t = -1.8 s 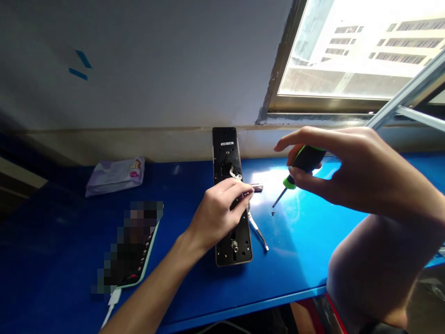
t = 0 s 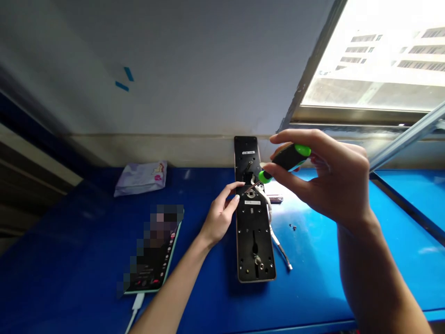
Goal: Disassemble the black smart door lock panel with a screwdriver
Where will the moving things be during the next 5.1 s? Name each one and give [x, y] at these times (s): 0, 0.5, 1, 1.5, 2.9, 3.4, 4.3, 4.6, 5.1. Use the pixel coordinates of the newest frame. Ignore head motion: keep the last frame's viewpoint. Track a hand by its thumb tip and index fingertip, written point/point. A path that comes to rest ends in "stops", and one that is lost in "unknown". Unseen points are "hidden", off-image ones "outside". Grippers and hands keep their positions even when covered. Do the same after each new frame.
green and black screwdriver: [278, 166] [270, 172] [274, 174] [273, 180] [284, 184] stops
small black screw: [246, 187] [246, 188] [247, 194] [247, 199] [252, 200] stops
left hand: [240, 196]/[245, 186] [248, 201]/[248, 190] [247, 206]/[248, 196] [250, 210]/[245, 203] [255, 214]/[251, 202] stops
right hand: [267, 169]/[268, 148] [265, 174]/[256, 150] [266, 180]/[256, 149] [262, 184]/[255, 155] [262, 178]/[260, 170] [262, 181]/[258, 172] [260, 184]/[258, 174] [273, 188]/[255, 168] [276, 187]/[254, 165]

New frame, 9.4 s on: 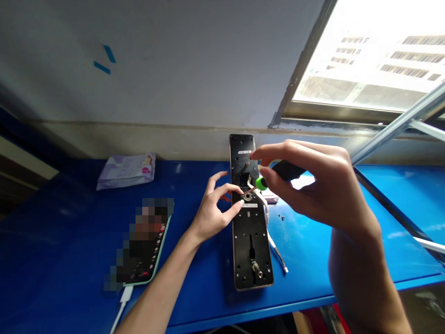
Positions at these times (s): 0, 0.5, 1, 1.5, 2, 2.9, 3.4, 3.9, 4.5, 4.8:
green and black screwdriver: [275, 174] [275, 171] [278, 171] [277, 172] [278, 172] [276, 169] [279, 168] [326, 167] [346, 179] [347, 180]
left hand: [240, 202]/[241, 196] [240, 202]/[241, 196] [240, 202]/[242, 195] [240, 202]/[240, 196] [240, 202]/[241, 195] [241, 201]/[241, 196] [244, 200]/[241, 200] [247, 194]/[248, 194] [274, 201]/[276, 209] [271, 202]/[277, 211]
right hand: [263, 176]/[253, 162] [256, 174]/[256, 160] [264, 176]/[257, 154] [264, 175]/[257, 160] [268, 175]/[256, 158] [273, 177]/[257, 148] [279, 175]/[259, 148] [318, 173]/[304, 141] [338, 181]/[315, 156] [341, 181]/[318, 158]

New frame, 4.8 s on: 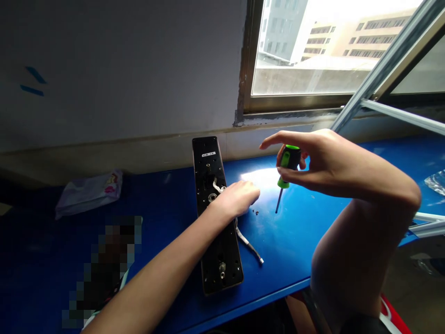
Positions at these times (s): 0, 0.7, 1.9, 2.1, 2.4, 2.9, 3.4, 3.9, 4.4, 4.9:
green and black screwdriver: [286, 171] [290, 171] [228, 160] [225, 160] [223, 164] [215, 166] [199, 181] [203, 181] [210, 179] [205, 178]
black smart door lock panel: [214, 211] [214, 211] [216, 213] [215, 215] [212, 219] [208, 222] [201, 227] stops
left hand: [242, 201]/[250, 209] [250, 205]/[258, 210] [205, 189]/[195, 171] [203, 191]/[194, 172] [201, 194]/[192, 175] [197, 197]/[189, 177] [201, 200]/[185, 177] [208, 204]/[194, 188] [207, 205]/[205, 200] [207, 205]/[205, 201]
right hand: [280, 172]/[262, 152] [283, 172]/[265, 154] [222, 161]/[210, 139] [220, 162]/[208, 141] [220, 164]/[202, 142] [219, 167]/[192, 147] [180, 180]/[188, 174] [190, 179]/[192, 178] [202, 177]/[190, 158] [198, 182]/[190, 170]

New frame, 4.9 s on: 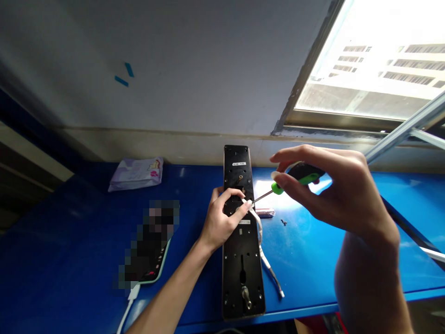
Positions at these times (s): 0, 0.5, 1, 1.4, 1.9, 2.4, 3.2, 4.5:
right hand: [278, 182]/[273, 170] [285, 177]/[275, 162] [285, 176]/[269, 154] [277, 176]/[273, 171] [272, 178]/[270, 169] [274, 180]/[269, 170] [276, 178]/[271, 173] [272, 186]/[273, 174]

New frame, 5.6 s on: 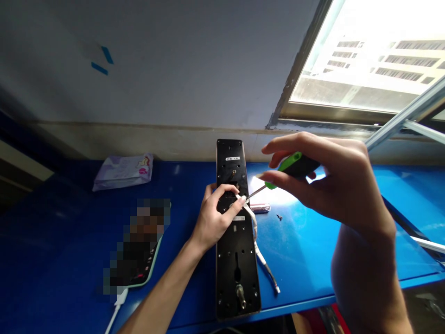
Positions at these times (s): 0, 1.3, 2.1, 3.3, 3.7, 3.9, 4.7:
green and black screwdriver: [282, 173] [284, 174] [285, 173] [299, 172] [306, 173] [307, 175] [303, 177]
left hand: [241, 199]/[238, 195] [241, 200]/[239, 194] [241, 199]/[239, 194] [252, 198]/[251, 199] [249, 197]/[253, 203] [249, 196]/[253, 202] [245, 197]/[246, 201]
right hand: [269, 174]/[263, 159] [276, 176]/[262, 160] [275, 176]/[262, 155] [297, 175]/[274, 152] [304, 177]/[281, 152] [305, 177]/[282, 153] [299, 179]/[275, 154]

